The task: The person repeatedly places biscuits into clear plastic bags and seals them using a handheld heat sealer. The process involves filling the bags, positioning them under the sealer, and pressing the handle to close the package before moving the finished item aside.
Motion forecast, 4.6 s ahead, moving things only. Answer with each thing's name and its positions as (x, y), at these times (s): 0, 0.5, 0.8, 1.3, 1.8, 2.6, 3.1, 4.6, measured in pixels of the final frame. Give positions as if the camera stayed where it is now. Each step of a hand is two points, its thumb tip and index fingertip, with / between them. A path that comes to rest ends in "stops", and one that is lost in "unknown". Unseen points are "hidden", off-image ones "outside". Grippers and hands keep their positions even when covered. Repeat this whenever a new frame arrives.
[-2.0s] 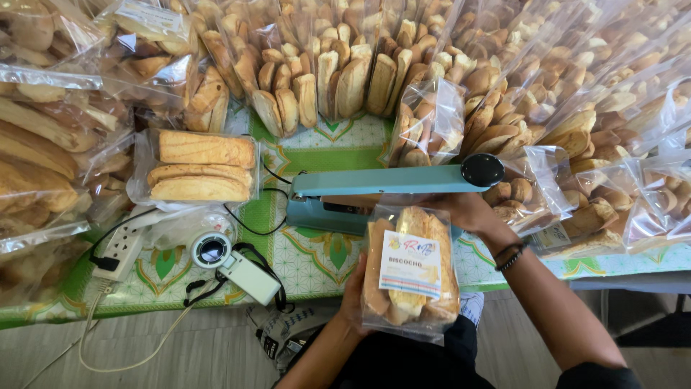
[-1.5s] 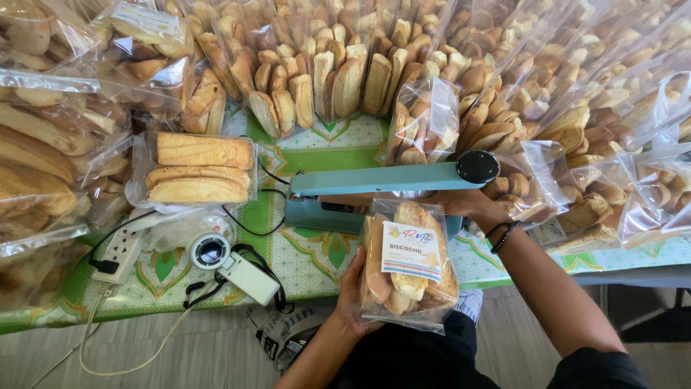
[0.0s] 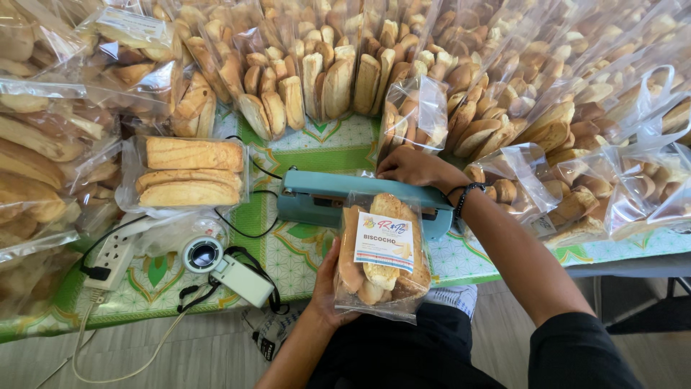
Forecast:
labeled clear bag of biscuits: (383, 253) (383, 252) (383, 252) (382, 254) (385, 257) (383, 257) (381, 294) (400, 268)
left hand: (335, 236)/(379, 233) (335, 236)/(379, 232) (335, 237)/(378, 232) (335, 240)/(377, 235) (336, 244)/(378, 238) (334, 244)/(378, 238) (334, 283)/(364, 247) (312, 249)/(337, 208)
right hand: (380, 178)/(380, 178) (380, 177)/(379, 180) (383, 182)/(372, 177) (383, 186)/(371, 177) (381, 191)/(369, 181) (377, 185)/(366, 179) (390, 189)/(383, 183) (430, 331)/(474, 209)

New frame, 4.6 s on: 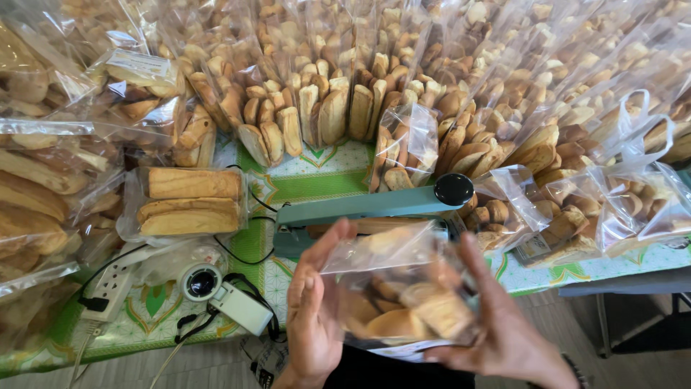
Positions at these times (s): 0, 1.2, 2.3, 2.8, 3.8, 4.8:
labeled clear bag of biscuits: (397, 294) (554, 164) (557, 174) stops
labeled clear bag of biscuits: (268, 122) (269, 118) (368, 272) (368, 285) (373, 308) (376, 296)
left hand: (312, 276)/(336, 236) (242, 56)/(244, 55) (319, 316)/(294, 232) (314, 264)/(338, 229) (344, 286)/(347, 291) (348, 277)/(362, 273)
right hand: (430, 357)/(469, 234) (550, 180)/(585, 113) (388, 327)/(413, 233) (411, 241)/(394, 227) (407, 301)/(394, 274) (408, 270)/(388, 267)

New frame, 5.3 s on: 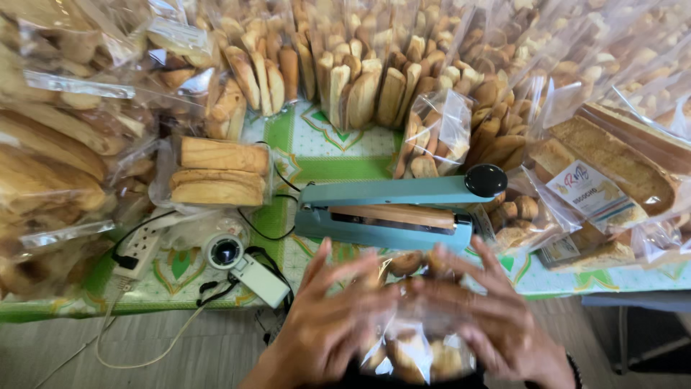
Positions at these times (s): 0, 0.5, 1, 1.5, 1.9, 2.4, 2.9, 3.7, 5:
labeled clear bag of biscuits: (412, 319) (401, 277) (397, 271) (398, 270) (393, 277) (393, 278) (394, 279) (392, 276) (396, 271)
left hand: (383, 329)/(397, 314) (375, 257)/(392, 261) (377, 249)/(390, 247) (374, 247)/(390, 249) (372, 248)/(387, 255) (383, 282)/(370, 275) (379, 261)/(384, 256) (374, 253)/(386, 252) (383, 260)/(382, 249)
right hand: (467, 329)/(437, 297) (422, 294)/(418, 263) (424, 252)/(416, 244) (424, 264)/(416, 245) (445, 254)/(457, 247) (423, 247)/(459, 251) (431, 267)/(433, 267) (415, 267)/(409, 254) (416, 259)/(444, 241)

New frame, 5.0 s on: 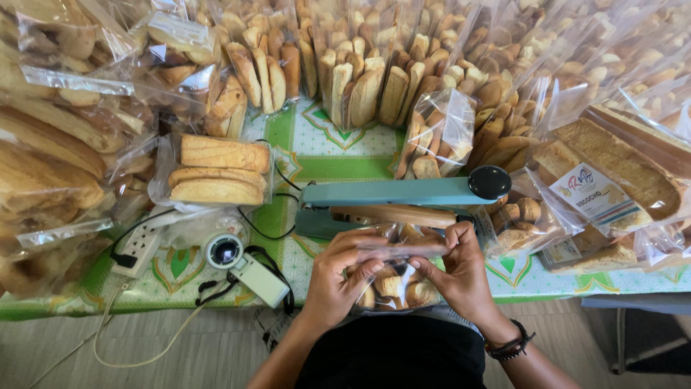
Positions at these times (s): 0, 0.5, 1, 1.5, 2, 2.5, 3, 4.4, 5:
labeled clear bag of biscuits: (396, 276) (394, 278) (391, 283) (410, 326) (414, 294) (414, 277) (399, 277) (387, 273) (388, 273)
left hand: (384, 264)/(383, 253) (369, 260)/(343, 241) (377, 268)/(367, 247) (352, 288)/(378, 252) (365, 272)/(404, 275) (363, 260)/(405, 266) (351, 258)/(393, 261) (342, 252)/(382, 254) (344, 251)/(385, 252)
right hand: (416, 263)/(445, 246) (401, 265)/(426, 230) (398, 275)/(402, 251) (430, 268)/(422, 260) (427, 230)/(423, 218) (442, 219)/(423, 213) (461, 160)/(449, 160) (398, 199)/(397, 202) (397, 199)/(399, 198)

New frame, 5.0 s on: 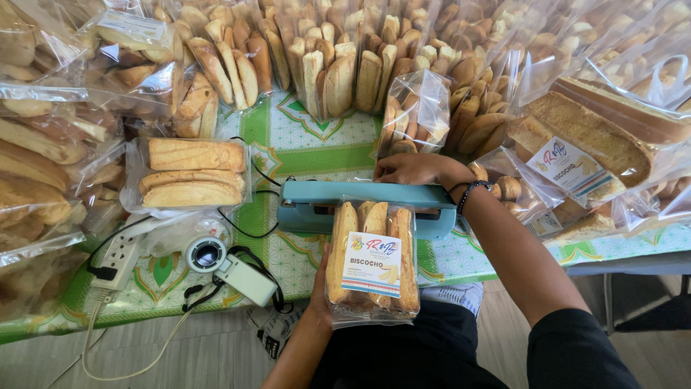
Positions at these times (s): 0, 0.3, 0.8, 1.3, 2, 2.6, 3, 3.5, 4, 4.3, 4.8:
labeled clear bag of biscuits: (373, 260) (372, 260) (371, 259) (369, 259) (368, 278) (348, 271) (351, 273) (357, 276) (334, 295) (257, 159) (254, 113)
left hand: (326, 242)/(368, 240) (326, 244)/(366, 241) (325, 244)/(366, 240) (326, 241)/(369, 239) (330, 255)/(364, 250) (332, 290)/(317, 216) (359, 261)/(354, 257) (341, 257)/(351, 248) (341, 257)/(346, 259) (265, 49)/(281, 37) (278, 127)/(283, 111)
right hand: (376, 184)/(379, 183) (378, 185)/(379, 180) (377, 185)/(378, 178) (377, 184)/(378, 177) (368, 141)/(363, 121) (383, 253)/(376, 243) (381, 265)/(371, 252) (405, 266)/(406, 257) (416, 305)/(429, 291) (418, 303)/(423, 287) (394, 308)/(394, 291)

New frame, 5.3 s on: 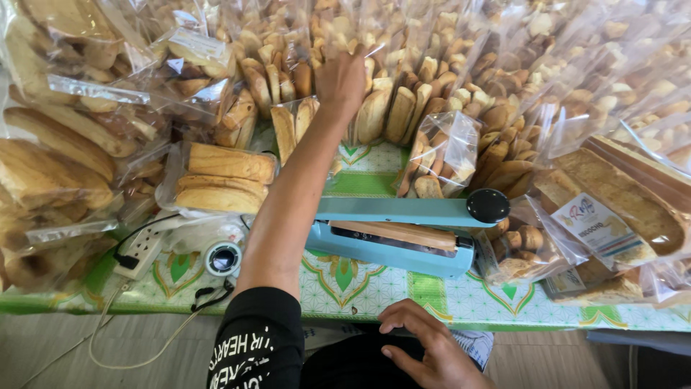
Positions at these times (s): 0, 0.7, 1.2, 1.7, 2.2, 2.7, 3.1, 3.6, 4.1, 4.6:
clear bag of biscuits: (364, 105) (346, 288) (343, 304) (332, 299) (332, 291) (322, 303) (320, 307) (324, 308) (365, 332) (359, 305)
left hand: (355, 59)/(356, 51) (326, 138)/(337, 138) (353, 232)/(371, 201) (367, 343)/(278, 281) (335, 330)/(311, 286) (318, 303)/(320, 296) (307, 287)/(321, 284) (312, 303)/(308, 309) (345, 313)/(364, 311) (348, 276)/(367, 283)
right hand: (385, 354)/(388, 334) (392, 334)/(389, 256) (361, 333)/(375, 267) (366, 346)/(372, 253) (356, 335)/(371, 258) (365, 323)/(353, 287) (364, 290)/(350, 288) (366, 301)/(352, 283) (409, 328)/(400, 304) (401, 294)/(393, 286)

